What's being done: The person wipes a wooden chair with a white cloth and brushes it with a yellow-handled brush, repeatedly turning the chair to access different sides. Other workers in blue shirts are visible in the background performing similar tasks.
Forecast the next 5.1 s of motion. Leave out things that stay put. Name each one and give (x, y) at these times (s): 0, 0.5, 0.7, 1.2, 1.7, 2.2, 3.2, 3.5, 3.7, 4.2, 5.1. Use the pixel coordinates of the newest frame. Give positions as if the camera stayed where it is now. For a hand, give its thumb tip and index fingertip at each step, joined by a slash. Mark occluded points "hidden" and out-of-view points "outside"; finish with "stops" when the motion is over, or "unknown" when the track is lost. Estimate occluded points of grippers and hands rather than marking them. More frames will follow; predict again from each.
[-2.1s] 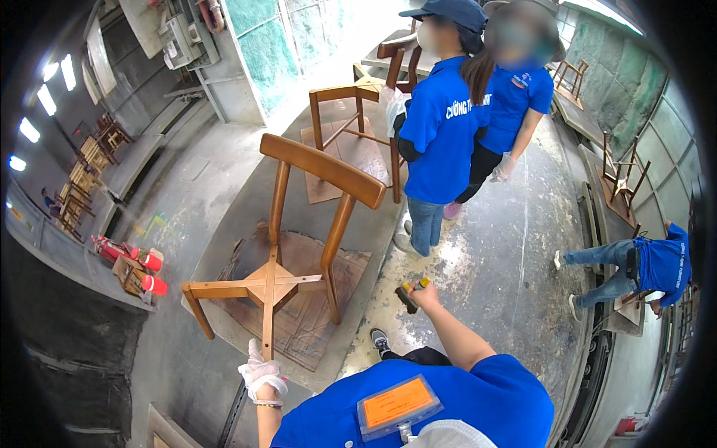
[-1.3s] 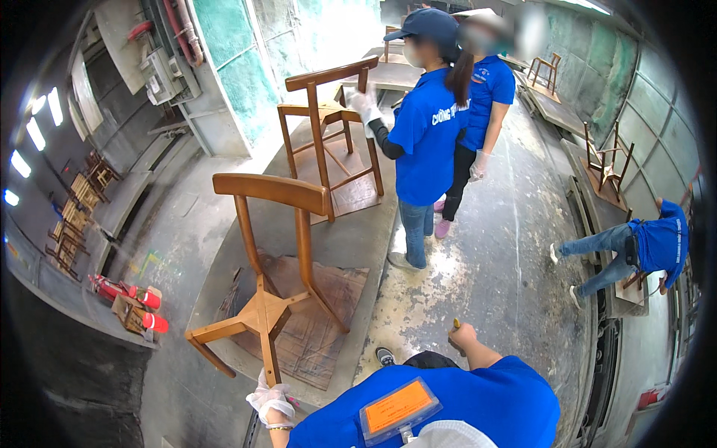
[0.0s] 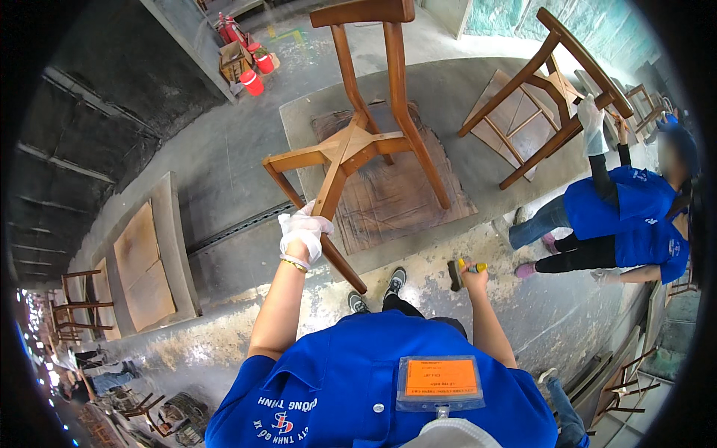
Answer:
wooden chair frame with X-shaped seat support: (350, 146) (349, 142) (348, 138) (350, 133) (349, 135) (351, 132) (375, 148) (377, 144) (378, 142) (385, 157) (453, 110)
yellow-handled brush: (463, 269) (395, 52) (411, 116) (454, 183) (457, 178) (432, 106) (477, 125) (462, 133) (469, 166) (495, 232) (517, 250)
left hand: (328, 229)/(325, 205) (325, 231)/(316, 203) (326, 218)/(309, 201) (325, 196)/(307, 192) (325, 199)/(306, 200) (329, 196)/(311, 197) (370, 210)/(366, 217) (371, 199)/(370, 207) (372, 188)/(370, 196) (388, 197)/(388, 197) (461, 159)/(433, 139)
right hand: (463, 268)/(465, 264) (405, 71)/(404, 67) (415, 125)/(418, 126) (450, 174)/(451, 179) (453, 166)/(454, 167) (427, 96)/(436, 95) (482, 132)/(490, 136) (462, 128)/(471, 134) (461, 159)/(471, 161) (492, 230)/(499, 230) (516, 249)/(518, 247)

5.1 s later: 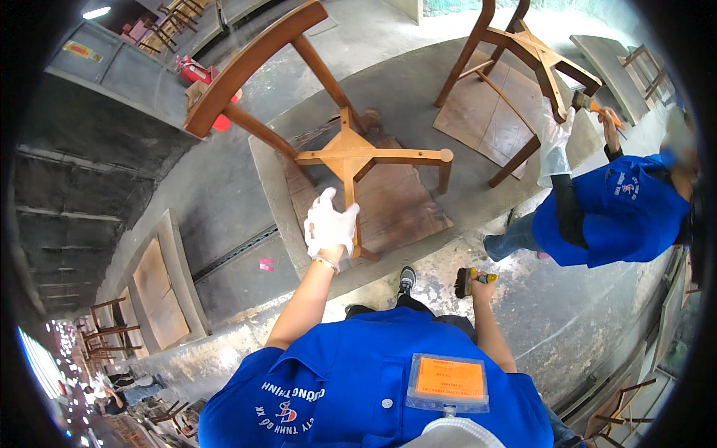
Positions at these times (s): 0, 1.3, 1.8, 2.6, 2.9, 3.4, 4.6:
wooden chair frame with X-shaped seat support: (347, 152) (335, 175) (349, 176) (354, 179) (358, 177) (351, 176) (359, 150)
yellow-handled brush: (473, 280) (254, 98) (330, 68) (365, 121) (285, 137) (290, 138) (489, 253)
left hand: (358, 210)/(328, 192) (339, 248)/(325, 239) (341, 246)/(328, 237) (345, 246)/(331, 236) (346, 241)/(333, 233) (348, 239)/(335, 229) (310, 218)/(301, 203)
right hand: (472, 279)/(474, 277) (257, 109)/(249, 107) (325, 83)/(317, 85) (370, 120)/(372, 122) (303, 146)/(306, 144) (301, 154)/(301, 153) (488, 244)/(494, 245)

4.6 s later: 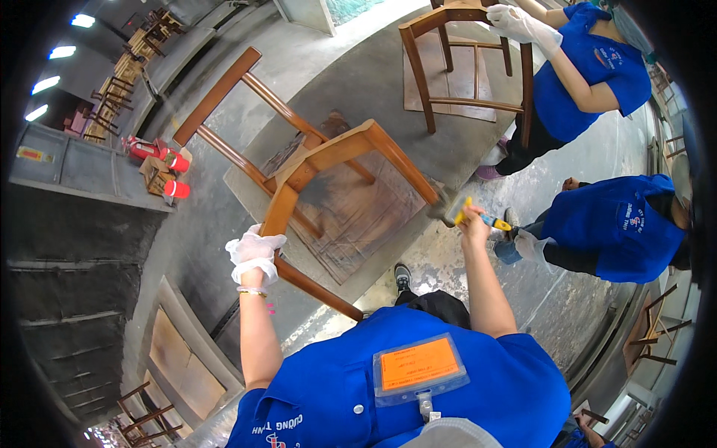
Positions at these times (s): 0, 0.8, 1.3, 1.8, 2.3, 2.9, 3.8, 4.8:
wooden chair frame with X-shaped seat support: (305, 162) (305, 156) (292, 163) (292, 171) (301, 159) (316, 158) (355, 163) (339, 132)
yellow-handled brush: (466, 213) (443, 178) (328, 189) (317, 278) (388, 315) (376, 264) (483, 250) (478, 205)
left hand: (282, 241)/(270, 231) (286, 233)/(267, 218) (260, 211)/(265, 216) (250, 205)/(281, 203) (284, 204)/(286, 188) (292, 186)/(297, 188) (367, 204)/(367, 206) (296, 175)/(278, 189)
right hand: (462, 205)/(468, 203) (435, 190)/(439, 195) (323, 198)/(330, 196) (328, 283)/(335, 281) (391, 320)/(386, 316) (373, 260)/(378, 255) (482, 248)/(489, 246) (476, 206)/(479, 201)

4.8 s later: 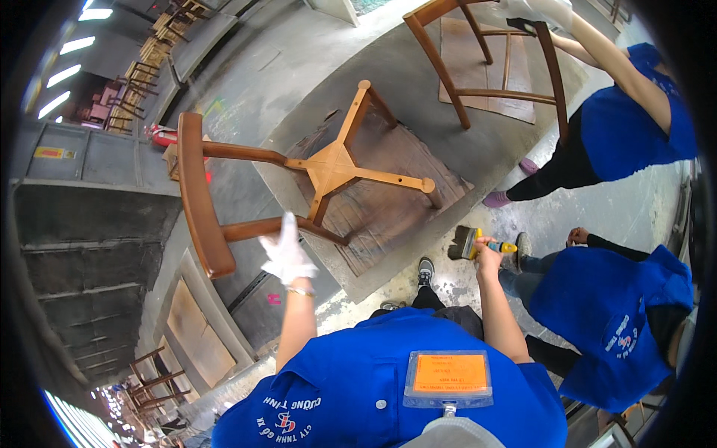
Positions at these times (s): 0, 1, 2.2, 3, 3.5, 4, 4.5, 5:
wooden chair frame with X-shaped seat support: (330, 168) (322, 173) (318, 166) (316, 166) (320, 167) (309, 167) (369, 135) (374, 128)
yellow-handled brush: (477, 244) (480, 204) (332, 216) (292, 223) (398, 281) (492, 273) (485, 233) (331, 187)
left hand: (282, 217)/(270, 222) (201, 189)/(212, 192) (212, 170)/(225, 174) (207, 171)/(212, 168) (204, 157)/(210, 165) (252, 190)/(259, 178) (428, 146)/(406, 133) (326, 320)/(325, 315)
right hand: (475, 244)/(479, 239) (470, 199)/(476, 201) (337, 223)/(340, 224) (305, 236)/(303, 231) (404, 295)/(400, 295) (485, 280)/(491, 278) (480, 235)/(484, 236) (333, 193)/(335, 203)

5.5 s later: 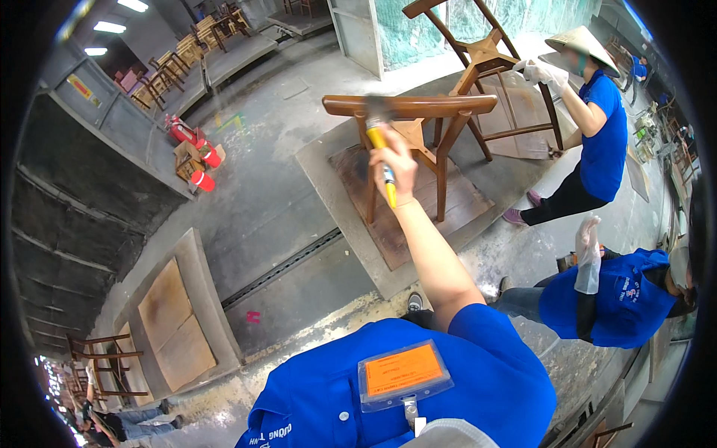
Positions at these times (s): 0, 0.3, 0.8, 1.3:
yellow-handled brush: (381, 146) (372, 162) (402, 158) (446, 182)
left hand: (290, 355)/(289, 353) (284, 359)/(284, 358) (291, 352)/(291, 351) (306, 321)/(302, 320)
right hand: (382, 151)/(381, 156) (374, 174)/(374, 174) (402, 155)/(410, 156) (447, 183)/(456, 185)

